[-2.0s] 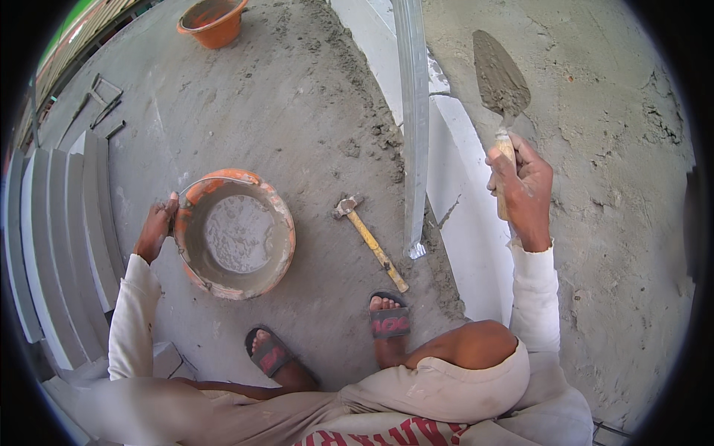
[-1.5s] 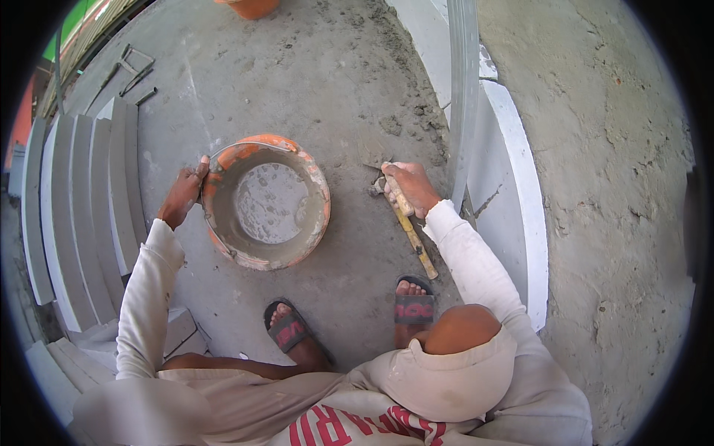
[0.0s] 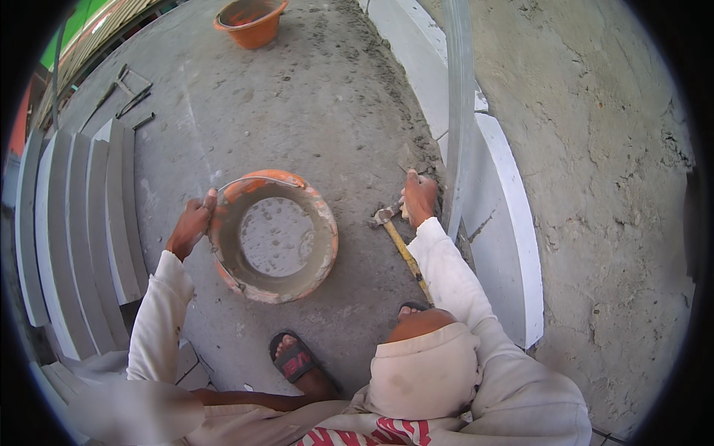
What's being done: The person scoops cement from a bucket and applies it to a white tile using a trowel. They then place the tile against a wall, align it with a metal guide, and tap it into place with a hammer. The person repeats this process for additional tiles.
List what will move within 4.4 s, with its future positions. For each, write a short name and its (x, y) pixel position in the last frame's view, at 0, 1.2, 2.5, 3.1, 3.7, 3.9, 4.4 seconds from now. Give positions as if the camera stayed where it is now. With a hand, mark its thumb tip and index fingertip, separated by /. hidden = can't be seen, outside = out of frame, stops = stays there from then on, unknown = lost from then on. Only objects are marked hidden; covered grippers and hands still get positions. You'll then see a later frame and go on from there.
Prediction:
wooden-handled trowel: (411, 169) (537, 130) hidden (359, 265) stops
yellow-handled hammer: (402, 246) (402, 246) (402, 246) (402, 246) (402, 246) (385, 238) (389, 189)
left hand: (212, 189)/(221, 217) (206, 191)/(216, 212) (482, 221)/(465, 235) (505, 214)/(463, 190) (516, 226)/(471, 189) (517, 226)/(468, 191) (513, 228)/(466, 194)
right hand: (412, 171)/(407, 188) (526, 158)/(531, 153) (363, 291)/(364, 287) (400, 297)/(409, 281) (391, 299)/(394, 291) (390, 291)/(391, 275) (390, 222)/(395, 226)

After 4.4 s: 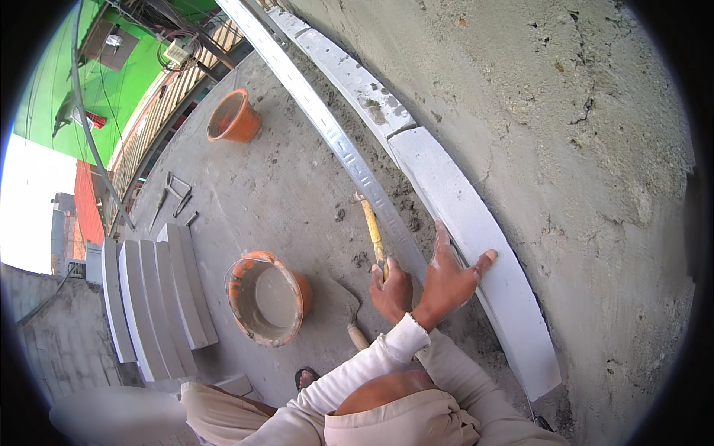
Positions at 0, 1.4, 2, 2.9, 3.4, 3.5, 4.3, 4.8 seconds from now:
wooden-handled trowel: (353, 312) (353, 312) (353, 312) (353, 312) (364, 332) (367, 336) (327, 131) (342, 146)
yellow-handled hammer: (375, 236) (374, 267) (354, 238) (338, 244) (313, 242) stops
left hand: (492, 253)/(436, 225) (233, 190)/(243, 195) (241, 257)/(234, 250) (240, 262)/(232, 251) stops
right hand: (375, 269)/(384, 272) (381, 305)/(387, 294) (366, 258)/(375, 246) (337, 270)/(348, 257) (359, 327)/(377, 319) (362, 344)/(379, 336) (329, 132)/(333, 137) (346, 139)/(348, 148)

